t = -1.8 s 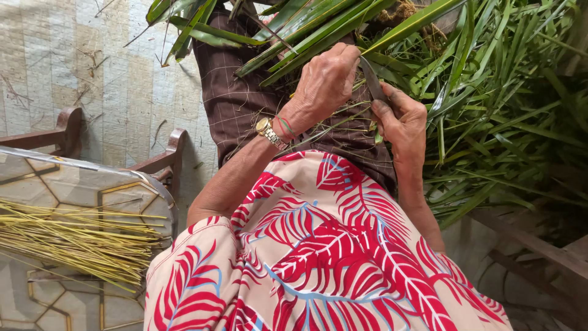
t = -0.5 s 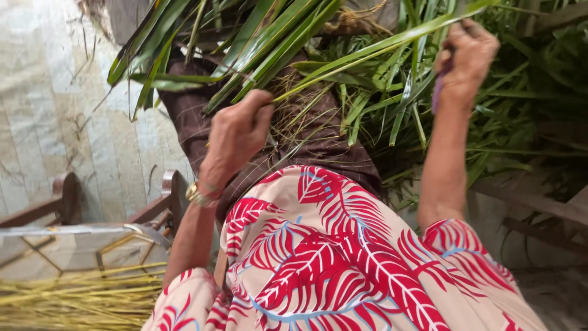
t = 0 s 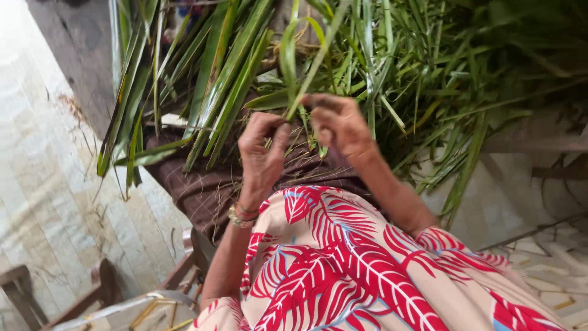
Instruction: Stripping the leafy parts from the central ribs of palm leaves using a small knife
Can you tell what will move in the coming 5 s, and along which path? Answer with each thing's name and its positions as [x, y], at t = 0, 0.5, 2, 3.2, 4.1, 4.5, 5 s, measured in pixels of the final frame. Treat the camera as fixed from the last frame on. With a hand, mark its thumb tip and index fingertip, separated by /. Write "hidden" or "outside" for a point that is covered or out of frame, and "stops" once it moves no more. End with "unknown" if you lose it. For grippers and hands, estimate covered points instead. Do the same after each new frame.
small knife with purple handle: [329, 140] [327, 137] [336, 106] [305, 134] [377, 78] [298, 137] [299, 118]
palm leaf with central rib: [323, 51] [350, 38] [315, 78] [318, 70] [269, 87] [240, 111] [267, 103]
left hand: [287, 124]/[287, 122] [313, 117]/[314, 116] [290, 133]/[296, 133] [282, 119]/[286, 115] [201, 174]/[199, 173] [234, 107]/[228, 104] [266, 107]/[265, 105]
right hand: [314, 112]/[310, 102] [317, 105]/[321, 108] [327, 82]/[318, 68] [300, 125]/[295, 110] [384, 55]/[381, 35] [296, 137]/[281, 120] [295, 115]/[288, 92]

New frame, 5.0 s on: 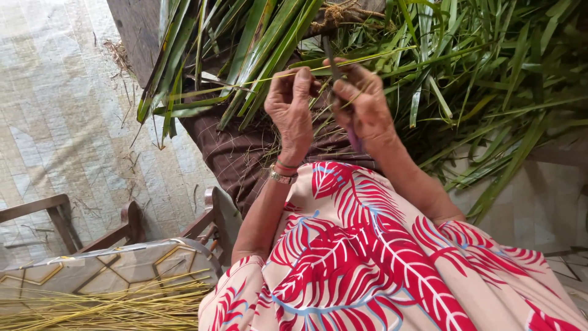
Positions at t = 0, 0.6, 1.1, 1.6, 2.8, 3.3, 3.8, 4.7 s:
small knife with purple handle: [340, 92] [384, 73] [346, 109] [365, 94] [456, 104] [446, 114] [365, 104] [329, 106]
palm leaf with central rib: [308, 71] [310, 80] [280, 129] [211, 161] [90, 292] hidden hidden hidden
palm leaf with central rib: hidden hidden hidden hidden [269, 44] [275, 38] [273, 25] [331, 35]
left hand: [307, 75]/[306, 72] [302, 86]/[300, 85] [333, 86]/[333, 80] [312, 102]/[306, 95] [99, 225]/[96, 229] [225, 101]/[223, 94] [234, 82]/[235, 76] [297, 90]/[296, 91]
right hand: [336, 88]/[332, 61] [391, 51]/[385, 38] [345, 96]/[339, 74] [366, 64]/[356, 51] [444, 100]/[447, 84] [439, 109]/[437, 100] [361, 112]/[355, 97] [326, 110]/[321, 101]

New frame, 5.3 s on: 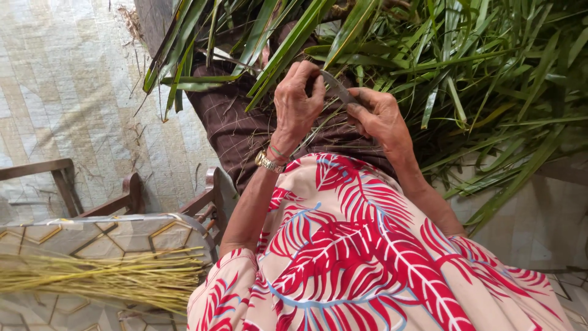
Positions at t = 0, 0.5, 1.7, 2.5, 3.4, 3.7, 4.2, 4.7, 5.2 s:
small knife with purple handle: [352, 102] [353, 101] [356, 108] [363, 89] [461, 70] [355, 94] [391, 81] [410, 92] [358, 92]
palm leaf with central rib: [354, 26] outside [348, 38] [366, 40] [312, 15] [352, 12] [284, 8] outside [382, 23]
left hand: [321, 78]/[318, 74] [317, 71]/[322, 66] [323, 84]/[322, 79] [333, 92]/[331, 92] [290, 74]/[289, 67] [332, 70]/[334, 68] [299, 47]/[300, 46] [306, 49]/[308, 42] [340, 75]/[349, 83]
right hand: [350, 110]/[342, 99] [345, 105]/[339, 94] [356, 117]/[347, 106] [361, 91]/[358, 81] [480, 73]/[473, 29] [354, 72]/[344, 60] [392, 71]/[387, 69] [406, 91]/[410, 72] [359, 97]/[352, 66]

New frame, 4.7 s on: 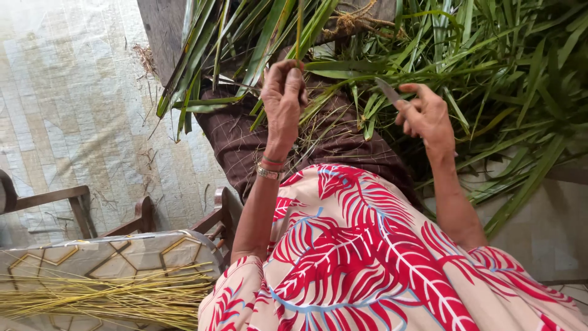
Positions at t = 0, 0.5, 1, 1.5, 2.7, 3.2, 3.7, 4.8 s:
small knife with purple handle: [402, 107] [350, 108] [378, 81] [413, 61] [342, 98] [373, 75] [448, 26] [534, 3]
palm leaf with central rib: [300, 29] [372, 46] [372, 56] [388, 51] [367, 37] [377, 36] [394, 33] [340, 35]
left hand: [299, 73]/[300, 66] [330, 93]/[339, 100] [331, 107]/[335, 117] [322, 116]/[323, 113] [328, 87]/[334, 91] [330, 101]/[332, 106] [307, 123]/[311, 129] [285, 114]/[290, 120]
right hand: [398, 105]/[401, 88] [351, 112]/[342, 85] [377, 66]/[373, 50] [417, 36]/[412, 21] [338, 97]/[334, 77] [366, 65]/[361, 51] outside outside

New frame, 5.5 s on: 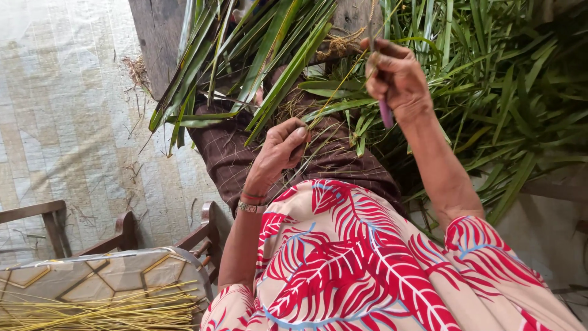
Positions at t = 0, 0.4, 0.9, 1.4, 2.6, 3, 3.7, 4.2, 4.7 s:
small knife with purple handle: [377, 74] [338, 116] [390, 78] [415, 60] hidden [421, 73] [343, 95] [391, 80] [393, 88]
palm leaf with central rib: [363, 57] [366, 58] [375, 58] [380, 57] [385, 54] [321, 45] [303, 78] [292, 110] [258, 128]
left hand: [303, 127]/[310, 135] [312, 121]/[313, 122] [301, 137]/[300, 134] [295, 145]/[294, 143] [252, 134]/[251, 135] [229, 52]/[221, 45] [310, 80]/[311, 77] [323, 98]/[321, 93] [328, 93]/[327, 85]
right hand: [371, 60]/[366, 43] [333, 111]/[329, 96] [390, 54]/[380, 44] [417, 30]/[406, 20] unknown

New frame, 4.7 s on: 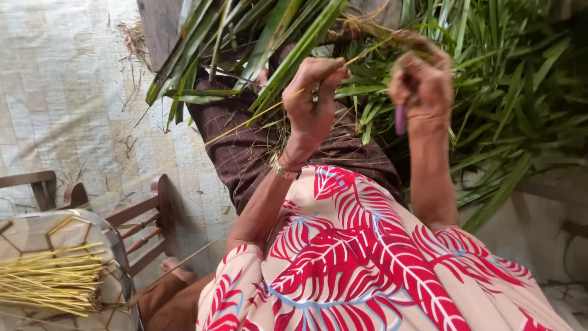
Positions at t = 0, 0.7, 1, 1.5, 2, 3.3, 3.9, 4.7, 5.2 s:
small knife with purple handle: [402, 83] [353, 94] [368, 99] [379, 104] [352, 94] [354, 126] [366, 134] [372, 110] [383, 115]
palm leaf with central rib: [262, 113] [250, 129] [269, 122] [263, 92] [273, 100] hidden hidden hidden hidden
left hand: [340, 81]/[340, 72] [342, 83]/[340, 76] [340, 88]/[337, 82] [318, 73]/[314, 68] [333, 82]/[331, 77] [182, 53]/[182, 55] [112, 174]/[109, 167] [200, 106]/[200, 97] [267, 60]/[265, 60]
right hand: [407, 58]/[402, 40] [354, 90]/[345, 66] [378, 73]/[367, 53] [382, 72]/[373, 52] [357, 80]/[343, 61] [347, 126]/[338, 116] [362, 131]/[355, 126] [370, 129]/[367, 101] [381, 128]/[375, 112]

